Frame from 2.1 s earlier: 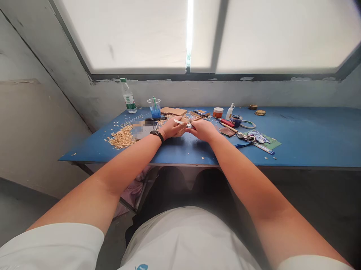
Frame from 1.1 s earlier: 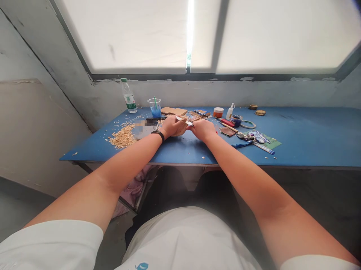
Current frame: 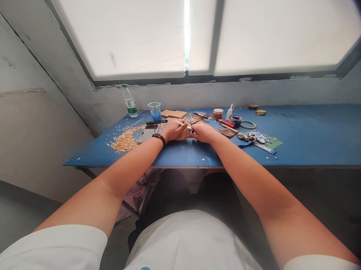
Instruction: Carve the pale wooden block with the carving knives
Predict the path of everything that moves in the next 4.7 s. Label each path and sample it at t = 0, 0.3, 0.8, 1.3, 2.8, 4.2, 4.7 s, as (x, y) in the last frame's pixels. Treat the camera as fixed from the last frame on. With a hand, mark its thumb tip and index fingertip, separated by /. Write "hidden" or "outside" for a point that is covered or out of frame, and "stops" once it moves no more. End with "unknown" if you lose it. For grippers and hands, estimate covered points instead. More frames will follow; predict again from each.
pale wooden block: (182, 134) (182, 133) (182, 133) (181, 133) (182, 134) (190, 131) (190, 130)
red-handled carving knife: (192, 130) (192, 130) (192, 129) (192, 129) (193, 129) (199, 120) (198, 120)
smartphone: (148, 134) (148, 134) (148, 134) (148, 134) (148, 134) (150, 135) (152, 127)
left hand: (188, 123)/(185, 129) (188, 123)/(187, 127) (187, 123)/(186, 127) (187, 124)/(185, 125) (190, 127)/(187, 129) (161, 133)/(150, 125) (161, 126)/(151, 117)
right hand: (187, 136)/(190, 132) (188, 134)/(195, 134) (188, 133)/(194, 132) (187, 133)/(194, 132) (187, 135)/(196, 134) (194, 123)/(201, 125) (194, 123)/(200, 126)

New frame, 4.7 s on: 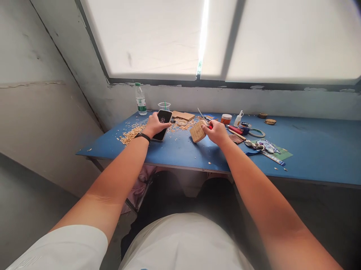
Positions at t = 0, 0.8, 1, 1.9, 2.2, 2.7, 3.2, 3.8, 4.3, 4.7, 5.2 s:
left hand: (170, 125)/(161, 116) (159, 112)/(159, 112) (159, 118)/(158, 113) (163, 129)/(166, 114) (163, 130)/(167, 114) (162, 121)/(164, 113) (160, 120)/(161, 112) (167, 129)/(165, 115) (159, 113)/(161, 113) (157, 111)/(159, 112) (157, 115)/(158, 113)

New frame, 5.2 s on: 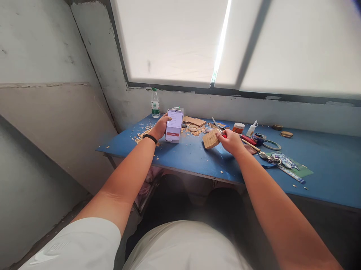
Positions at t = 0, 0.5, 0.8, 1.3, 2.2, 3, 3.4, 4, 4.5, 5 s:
left hand: (172, 119)/(173, 117) (171, 121)/(174, 117) (171, 120)/(173, 118) (172, 120)/(173, 117) (173, 119)/(173, 117) (173, 121)/(173, 118) (174, 123)/(175, 117) (179, 126)/(175, 115) (173, 117)/(173, 116) (173, 117)/(173, 116)

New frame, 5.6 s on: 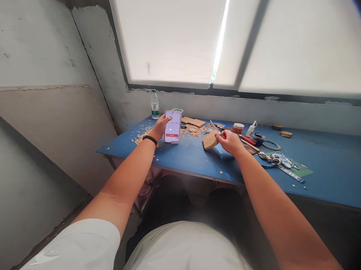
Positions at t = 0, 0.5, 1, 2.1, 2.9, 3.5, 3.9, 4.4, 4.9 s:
smartphone: (172, 127) (172, 126) (172, 127) (172, 127) (173, 126) (174, 126) (174, 130) (177, 132) (177, 132)
left hand: (173, 117)/(173, 117) (177, 114)/(172, 119) (171, 122)/(170, 119) (168, 112)/(171, 119) unknown

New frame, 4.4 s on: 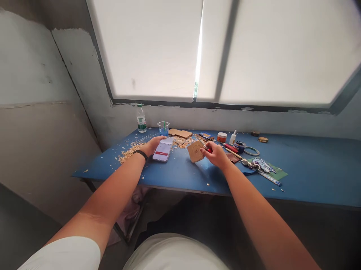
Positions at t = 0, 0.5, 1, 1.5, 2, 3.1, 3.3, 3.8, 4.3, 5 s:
pale wooden block: (196, 151) (197, 152) (197, 153) (197, 152) (197, 151) (189, 150) (187, 151) (192, 151) (191, 152) (189, 154)
red-handled carving knife: (207, 148) (208, 149) (208, 149) (208, 148) (208, 146) (199, 147) (198, 146) (202, 148) (202, 150) (202, 152)
left hand: (169, 138)/(170, 142) (167, 137)/(167, 137) (171, 140)/(166, 134) (174, 153)/(169, 138) (173, 152)/(169, 142) unknown
right hand: (201, 149)/(207, 150) (202, 149)/(208, 151) (202, 150)/(208, 150) (202, 150)/(209, 151) (202, 149)/(208, 149) (194, 148)/(199, 151) (196, 147)/(199, 151) (198, 149)/(203, 153) (198, 154)/(206, 156) (194, 159)/(205, 157)

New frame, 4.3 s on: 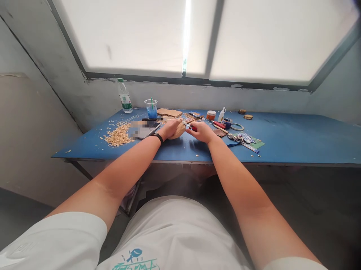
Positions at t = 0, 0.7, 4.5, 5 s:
red-handled carving knife: (189, 127) (189, 128) (195, 135) (195, 134)

